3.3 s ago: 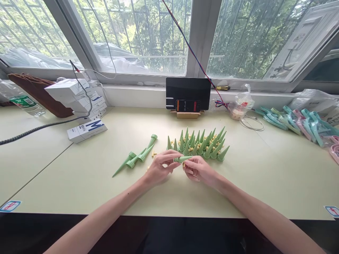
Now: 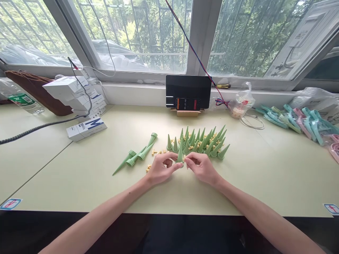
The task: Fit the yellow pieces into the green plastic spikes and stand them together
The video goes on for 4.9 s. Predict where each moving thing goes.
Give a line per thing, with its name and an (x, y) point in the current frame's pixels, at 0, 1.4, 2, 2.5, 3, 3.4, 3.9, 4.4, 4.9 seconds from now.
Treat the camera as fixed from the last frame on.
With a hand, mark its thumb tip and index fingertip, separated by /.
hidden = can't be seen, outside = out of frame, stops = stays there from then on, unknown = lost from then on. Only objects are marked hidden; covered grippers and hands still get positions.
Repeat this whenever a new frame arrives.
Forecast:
small yellow plastic valve: (184, 158) (184, 167) (184, 168) (183, 167) (184, 161) (184, 161) (186, 161) (185, 156) (184, 154)
left hand: (182, 164)/(178, 163) (183, 164)/(184, 173) (184, 165)/(183, 174) (184, 165)/(185, 174) (182, 161)/(181, 167) (181, 162)/(179, 163) (180, 162)/(182, 158) (163, 144)/(164, 144) (168, 152)/(169, 153)
right hand: (185, 160)/(186, 165) (180, 168)/(185, 172) (181, 168)/(186, 173) (181, 168)/(186, 173) (186, 163)/(185, 166) (185, 163)/(184, 164) (186, 163)/(186, 166) (185, 158)/(185, 159) (185, 157)/(183, 155)

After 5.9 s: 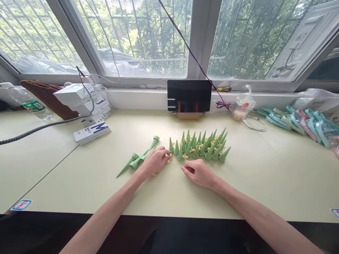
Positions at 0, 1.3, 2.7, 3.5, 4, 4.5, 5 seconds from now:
left hand: (170, 155)/(170, 158) (181, 164)/(183, 165) (181, 157)/(180, 156) (179, 154)/(179, 154) (180, 153)/(180, 155) (181, 153)/(181, 153) (181, 154)/(183, 155)
right hand: (183, 168)/(189, 175) (184, 163)/(184, 169) (190, 157)/(189, 158) (193, 154)/(191, 158) (191, 155)/(189, 156) (190, 156)/(188, 157) (187, 159)/(186, 158)

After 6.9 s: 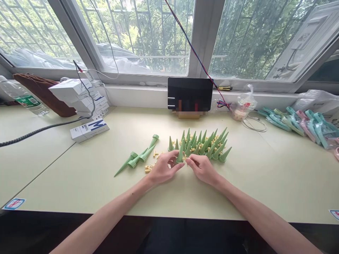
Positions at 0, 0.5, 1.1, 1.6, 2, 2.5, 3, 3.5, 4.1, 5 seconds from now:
left hand: (185, 163)/(184, 155) (184, 165)/(184, 157) (184, 164)/(183, 156) (184, 163)/(183, 156) (184, 164)/(183, 156) (184, 162)/(183, 156) (184, 162)/(184, 162) stops
right hand: (187, 159)/(193, 169) (187, 159)/(194, 172) (187, 159)/(189, 166) (187, 158)/(188, 163) (188, 159)/(190, 167) (187, 159)/(187, 161) (187, 160)/(189, 168) (185, 163)/(184, 161) (185, 162)/(186, 166) (185, 163)/(184, 163)

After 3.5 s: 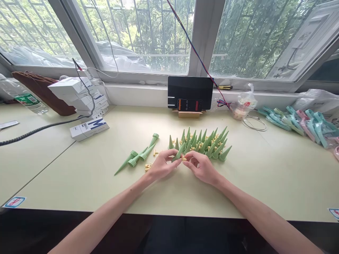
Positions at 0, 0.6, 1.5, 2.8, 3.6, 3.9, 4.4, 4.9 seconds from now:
small yellow plastic valve: (184, 159) (184, 160) (184, 159) (185, 162) (184, 159) (183, 156) (182, 150) hidden
left hand: (182, 159)/(184, 159) (183, 160)/(184, 162) (184, 161)/(185, 160) (183, 163)/(184, 164) (183, 161)/(182, 163) (181, 160)/(181, 160) (180, 154)/(178, 156) (179, 155)/(180, 150)
right hand: (185, 162)/(184, 160) (185, 161)/(186, 165) (185, 162)/(184, 162) (186, 162)/(193, 168) (187, 158)/(190, 167) (186, 155)/(189, 165) (185, 158)/(194, 168) (185, 159)/(193, 168)

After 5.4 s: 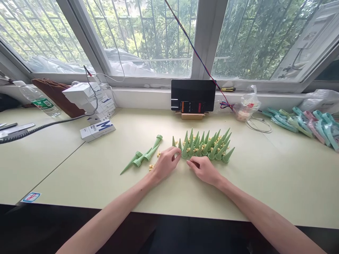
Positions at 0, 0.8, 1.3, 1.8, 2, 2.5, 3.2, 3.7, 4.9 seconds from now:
green plastic spike: (157, 143) (157, 143) (157, 141) (155, 138) (157, 137) (169, 151) (181, 158) (168, 144) (158, 139)
left hand: (179, 154)/(182, 155) (157, 143)/(160, 144) (158, 144)/(159, 149) (154, 140)/(158, 140) (155, 138)/(159, 138) (168, 151)/(168, 152) (181, 160)/(181, 158) (170, 143)/(172, 146) (161, 137)/(163, 143)
right hand: (188, 161)/(195, 170) (186, 165)/(199, 171) (186, 165)/(199, 171) (186, 165)/(198, 171) (187, 164)/(198, 170) (187, 162)/(185, 162) (183, 167)/(184, 164) (185, 164)/(184, 158) (173, 162)/(165, 159)

